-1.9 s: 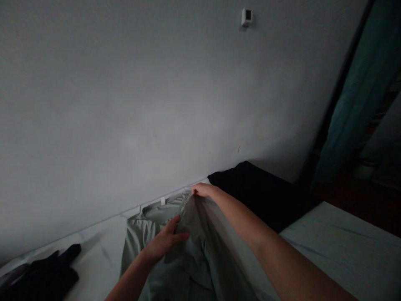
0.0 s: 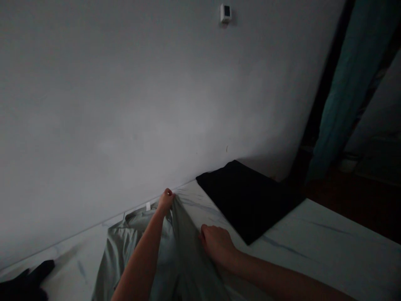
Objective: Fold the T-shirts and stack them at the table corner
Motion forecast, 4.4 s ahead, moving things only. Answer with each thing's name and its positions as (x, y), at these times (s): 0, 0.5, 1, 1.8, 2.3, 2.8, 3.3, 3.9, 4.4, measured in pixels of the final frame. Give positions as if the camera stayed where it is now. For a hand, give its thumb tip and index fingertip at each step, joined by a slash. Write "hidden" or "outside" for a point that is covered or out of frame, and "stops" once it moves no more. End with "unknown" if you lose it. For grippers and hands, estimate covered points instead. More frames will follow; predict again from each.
gray-green T-shirt: (168, 276) (170, 274) (165, 271) (161, 277) (161, 276) (160, 276) (160, 277) (159, 278) outside
left hand: (174, 194)/(174, 195) (178, 196)/(178, 193) (153, 233)/(150, 231) (137, 247)/(132, 255) (134, 260)/(131, 264) (130, 266)/(129, 270) (130, 269)/(130, 270) (125, 267)/(127, 269) (135, 295)/(135, 292)
right hand: (201, 235)/(201, 236) (198, 235)/(193, 229) (174, 205)/(171, 199) (175, 204)/(176, 203) (174, 203)/(175, 202) (172, 194)/(173, 195) (180, 223)/(182, 206) (172, 226)/(176, 208) (180, 252)/(179, 229)

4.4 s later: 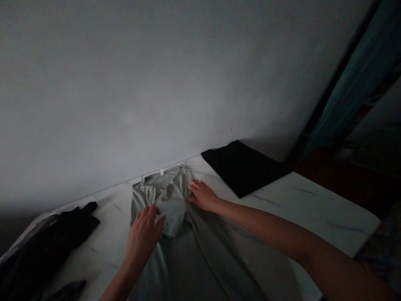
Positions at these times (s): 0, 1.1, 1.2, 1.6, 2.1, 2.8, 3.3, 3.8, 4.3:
gray-green T-shirt: (180, 236) (194, 277) (193, 272) (189, 267) (187, 274) (170, 230) (169, 213) (173, 208) (174, 208)
right hand: (189, 199)/(188, 187) outside outside outside outside/(219, 296) (197, 217)/(195, 201) (194, 215)/(194, 201) (196, 216)/(191, 208) (195, 216)/(191, 208)

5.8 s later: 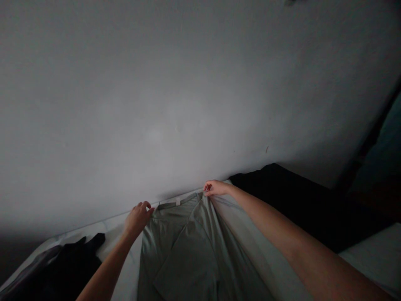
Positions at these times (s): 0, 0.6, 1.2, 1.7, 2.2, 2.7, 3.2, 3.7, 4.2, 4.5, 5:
gray-green T-shirt: (191, 270) (195, 267) (197, 267) (196, 267) (196, 282) (198, 286) (199, 288) (197, 288) (196, 286) (196, 285) (195, 280)
left hand: (153, 207)/(152, 210) (207, 194)/(202, 193) (205, 193)/(203, 193) (206, 194)/(205, 193) (178, 243)/(173, 242) (171, 243)/(172, 243) (172, 251)/(171, 252) stops
right hand: (204, 195)/(204, 193) (221, 215)/(222, 214) (225, 211)/(220, 212) (209, 224)/(212, 208) (201, 207)/(201, 198) (196, 205)/(197, 197) (211, 202)/(211, 194) (224, 216)/(222, 214) (222, 212)/(220, 211) (223, 211)/(222, 210) (212, 200)/(211, 200)

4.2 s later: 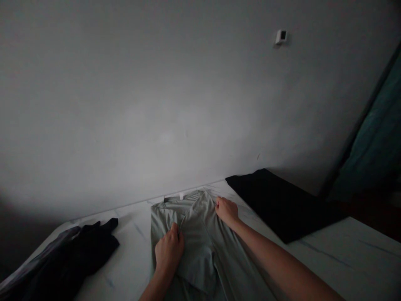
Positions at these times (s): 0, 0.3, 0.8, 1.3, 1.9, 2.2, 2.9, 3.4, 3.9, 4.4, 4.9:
gray-green T-shirt: (197, 259) (196, 259) (196, 256) (196, 254) (197, 252) (198, 254) (195, 253) (197, 254) (195, 256) (193, 250) (196, 248)
left hand: (177, 233)/(177, 231) (177, 232)/(177, 231) (177, 231)/(177, 233) (177, 231)/(177, 234) (174, 228)/(176, 230) (155, 221)/(158, 216) (152, 206)/(149, 209) (165, 211)/(160, 204) (174, 215)/(172, 205) (167, 198)/(164, 198) (166, 197)/(166, 195)
right hand: (219, 205)/(217, 204) (220, 204)/(219, 203) (211, 196)/(210, 196) (206, 191)/(207, 190) (203, 190)/(203, 188) (197, 214)/(197, 201) (174, 209)/(174, 210) (183, 208)/(184, 202) (195, 206)/(199, 195) (197, 192)/(197, 190) (198, 189)/(198, 187)

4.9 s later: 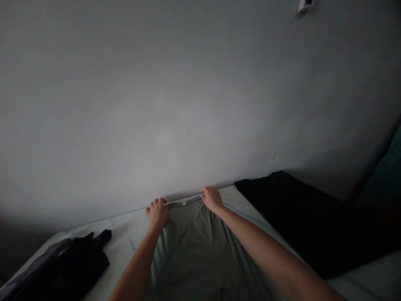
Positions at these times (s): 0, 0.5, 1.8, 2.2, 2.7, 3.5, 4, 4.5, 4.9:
gray-green T-shirt: (199, 269) (200, 282) outside (200, 288) (199, 283) stops
left hand: (166, 205)/(166, 202) (176, 231)/(172, 216) (169, 245)/(170, 247) (177, 262)/(169, 262) (173, 259)/(168, 256) (173, 261)/(170, 258) (172, 260)/(170, 260) (171, 258)/(169, 259) (166, 261)/(167, 263)
right hand: (202, 196)/(202, 193) (199, 216)/(205, 201) (226, 224)/(223, 218) (211, 204)/(203, 205) (209, 203)/(205, 202) (202, 206)/(203, 206) (208, 209)/(213, 203) (208, 208)/(211, 203) (203, 205)/(207, 203)

